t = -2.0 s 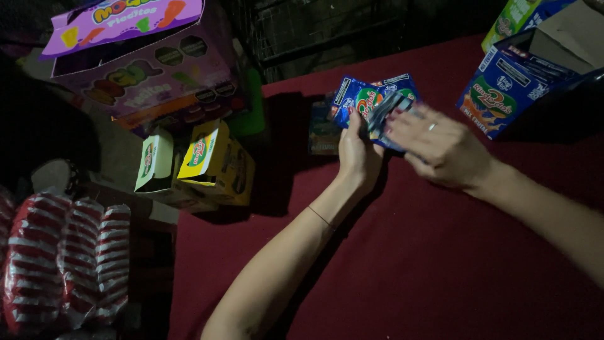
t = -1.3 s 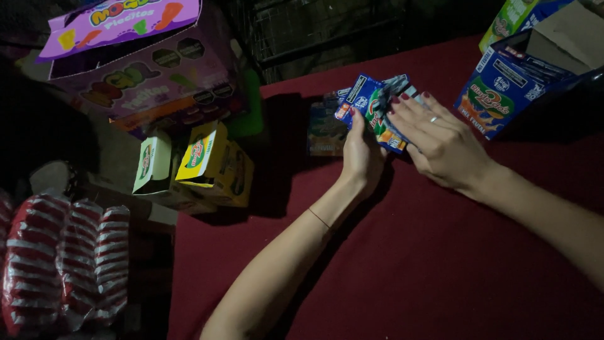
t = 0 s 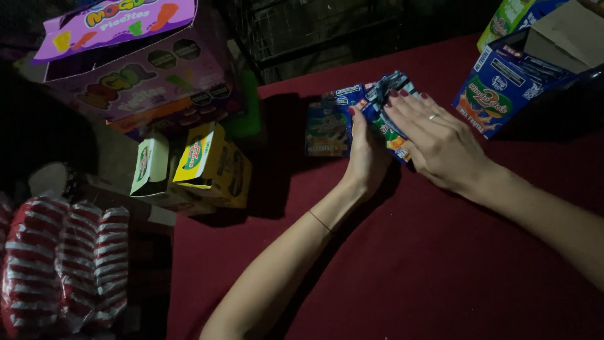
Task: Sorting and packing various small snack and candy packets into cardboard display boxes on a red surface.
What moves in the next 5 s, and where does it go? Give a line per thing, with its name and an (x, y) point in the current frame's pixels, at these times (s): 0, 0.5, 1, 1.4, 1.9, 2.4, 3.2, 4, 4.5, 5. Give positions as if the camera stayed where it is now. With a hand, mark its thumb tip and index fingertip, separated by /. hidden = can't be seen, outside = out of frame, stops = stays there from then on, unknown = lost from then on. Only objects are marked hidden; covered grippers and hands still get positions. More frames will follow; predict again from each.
blue patterned wiping cloth: (392, 97) (380, 116) (390, 100) (411, 101) (432, 127) (431, 139) (424, 128) (424, 129) (405, 122) (395, 115)
blue drink-mix packet: (385, 123) (402, 122) (402, 137) (405, 137) (398, 128) (428, 96) (561, 7) hidden hidden hidden
left hand: (352, 110)/(388, 103) (344, 110)/(407, 110) (362, 106)/(409, 103) (390, 118)/(403, 113) (381, 112)/(385, 106) (410, 127)/(403, 109) (405, 125)/(392, 97) (395, 118)/(393, 97) (360, 113)/(350, 102) (365, 118)/(344, 90)
right hand: (409, 135)/(389, 107) (392, 162)/(370, 132) (402, 136)/(382, 105) (423, 117)/(411, 85) (433, 88)/(421, 83) (449, 82)/(451, 65) (531, 51)/(548, 36) (506, 61)/(520, 60) (402, 135)/(402, 106) (407, 134)/(395, 111)

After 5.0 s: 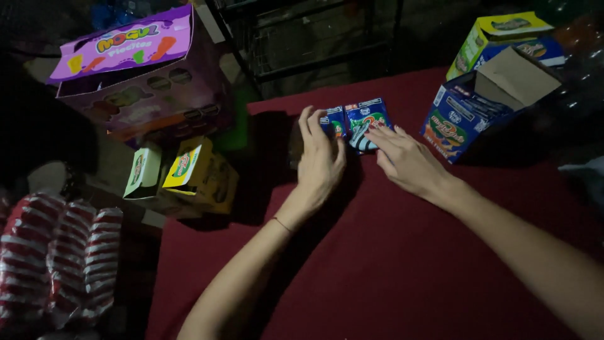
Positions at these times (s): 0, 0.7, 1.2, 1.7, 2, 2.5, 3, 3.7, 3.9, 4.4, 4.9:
blue patterned wiping cloth: (369, 136) (378, 124) (389, 130) (376, 143) (365, 150) (350, 163) (362, 137) (354, 144) (368, 132) (350, 160) (353, 132)
blue drink-mix packet: (297, 144) (315, 115) (344, 133) (343, 130) (335, 131) (339, 134) (334, 133) (334, 132) (338, 132) (343, 130) (346, 130)
left hand: (340, 137)/(321, 112) (310, 110)/(302, 109) (327, 132)/(341, 126) (348, 134)/(352, 126) (338, 130)/(352, 122) (322, 130)/(350, 124) (321, 130)/(342, 123) (323, 126)/(348, 122) (323, 125)/(349, 119) (321, 126)/(355, 127) (316, 122)/(356, 115)
right hand: (379, 153)/(369, 132) (396, 132)/(387, 126) (388, 130)/(395, 111) (369, 151)/(368, 134) (355, 177)/(356, 131) (365, 176)/(337, 168) (379, 154)/(354, 135) (372, 160)/(349, 144) (378, 155)/(360, 128) (366, 178)/(340, 156) (370, 164)/(353, 137)

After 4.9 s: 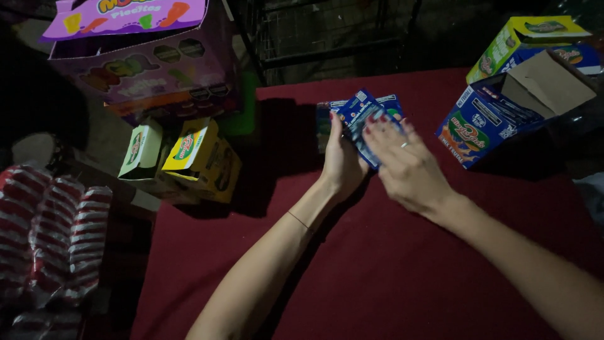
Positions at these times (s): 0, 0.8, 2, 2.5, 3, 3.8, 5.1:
blue patterned wiping cloth: (370, 127) (373, 131) (370, 145) (422, 134) (415, 125) (369, 144) (370, 148)
blue drink-mix packet: (366, 125) (383, 138) (358, 126) (372, 108) (357, 124) (353, 125) (361, 123)
left hand: (332, 113)/(373, 110) (333, 119)/(392, 121) (324, 118)/(368, 111) (367, 125)/(369, 114) (343, 120)/(356, 112) (343, 120)/(361, 116) (336, 117)/(374, 120)
right hand: (385, 163)/(370, 133) (374, 173)/(361, 138) (368, 171)/(369, 135) (405, 125)/(401, 126) (412, 123)/(408, 118) (382, 163)/(368, 148) (379, 173)/(363, 150)

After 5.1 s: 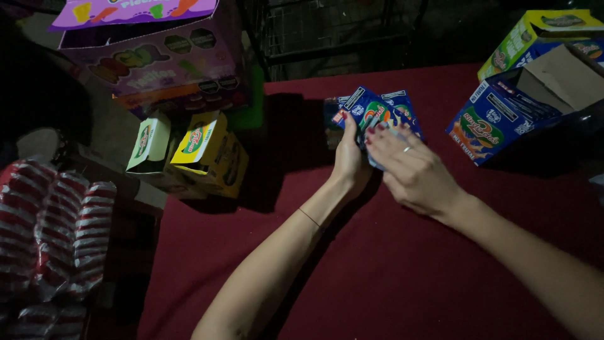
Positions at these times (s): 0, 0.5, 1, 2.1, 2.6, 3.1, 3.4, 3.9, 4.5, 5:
blue patterned wiping cloth: (379, 144) (394, 120) (379, 131) (389, 121) (402, 107) (425, 145) (417, 160) (420, 162) (410, 143) (410, 144)
blue drink-mix packet: (369, 119) (374, 122) (386, 122) (395, 156) (394, 148) (392, 140) (407, 127) (441, 127) (547, 61) (550, 72)
left hand: (344, 113)/(382, 116) (350, 114)/(382, 109) (346, 113)/(401, 114) (372, 122)/(409, 128) (380, 124)/(393, 132) (370, 120)/(380, 118) (400, 133)/(394, 114) (405, 140)/(399, 119) (397, 133)/(389, 107) (396, 133)/(390, 109)
right hand: (387, 169)/(372, 146) (398, 153)/(388, 122) (391, 163)/(377, 131) (405, 143)/(390, 112) (416, 127)/(413, 95) (420, 114)/(413, 96) (424, 116)/(425, 82) (447, 129)/(451, 113) (572, 54)/(574, 52) (559, 71)/(573, 33)

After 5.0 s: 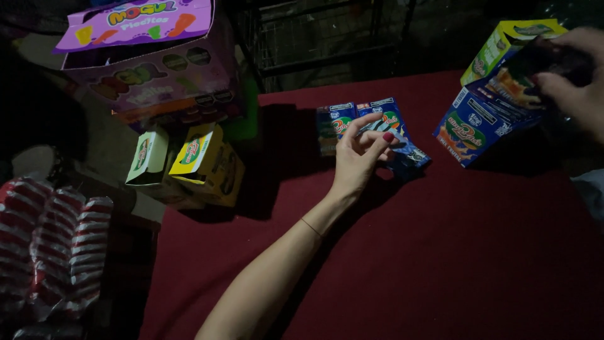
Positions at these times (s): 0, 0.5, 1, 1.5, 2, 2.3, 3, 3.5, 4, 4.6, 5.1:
blue patterned wiping cloth: (401, 148) (400, 150) (393, 145) (382, 131) (383, 132) (412, 103) (412, 116) (366, 162) (382, 126) (377, 127) (369, 141)
blue drink-mix packet: (380, 113) (380, 113) (380, 113) (379, 114) (380, 113) (379, 102) (347, 123) (350, 123) (350, 122) (352, 119) (361, 116)
left hand: (388, 138)/(380, 115) (383, 134)/(379, 114) (353, 124)/(349, 109) (350, 125)/(346, 108) (346, 121)/(351, 108) (359, 126)/(350, 110) (334, 124)/(343, 114) (333, 124)/(357, 122) (334, 127)/(351, 122) (344, 124)/(359, 119) (345, 123)/(365, 120)
right hand: (537, 74)/(547, 40) (470, 100)/(499, 100) (395, 149)/(397, 127) (395, 148)/(392, 125) (388, 154)/(386, 127) (423, 119)/(419, 114) (422, 126)/(407, 106) (381, 168)/(357, 155) (399, 148)/(384, 122) (396, 149)/(379, 125) (387, 158)/(368, 136)

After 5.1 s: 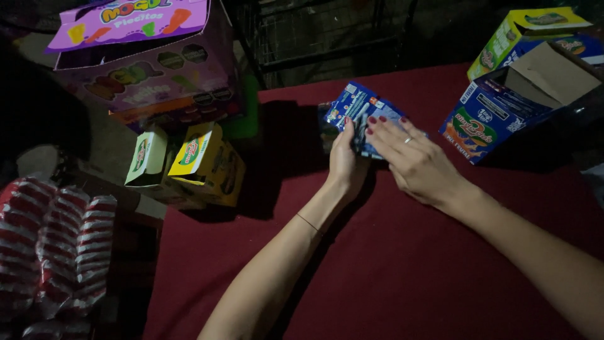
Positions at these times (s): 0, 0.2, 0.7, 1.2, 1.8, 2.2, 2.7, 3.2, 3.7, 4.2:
blue patterned wiping cloth: (372, 138) (383, 123) (382, 131) (381, 131) (376, 131) (371, 143) (392, 120) (377, 132) (395, 131) (422, 133)
blue drink-mix packet: (363, 113) (369, 120) (378, 114) (380, 124) (389, 133) (392, 134) (397, 156) (374, 123) (378, 111) (372, 120)
left hand: (347, 120)/(368, 116) (355, 118)/(377, 114) (344, 117)/(384, 114) (350, 121)/(380, 115) (341, 117)/(376, 107) (336, 120)/(392, 125) (370, 116)/(396, 131) (347, 116)/(378, 115) (358, 123)/(356, 109) (366, 121)/(376, 126)
right hand: (391, 155)/(371, 133) (405, 144)/(387, 114) (394, 151)/(375, 126) (394, 155)/(376, 128) (392, 157)/(375, 128) (383, 165)/(362, 139) (410, 137)/(400, 106) (379, 172)/(381, 129) (409, 139)/(396, 121) (404, 125)/(403, 126)

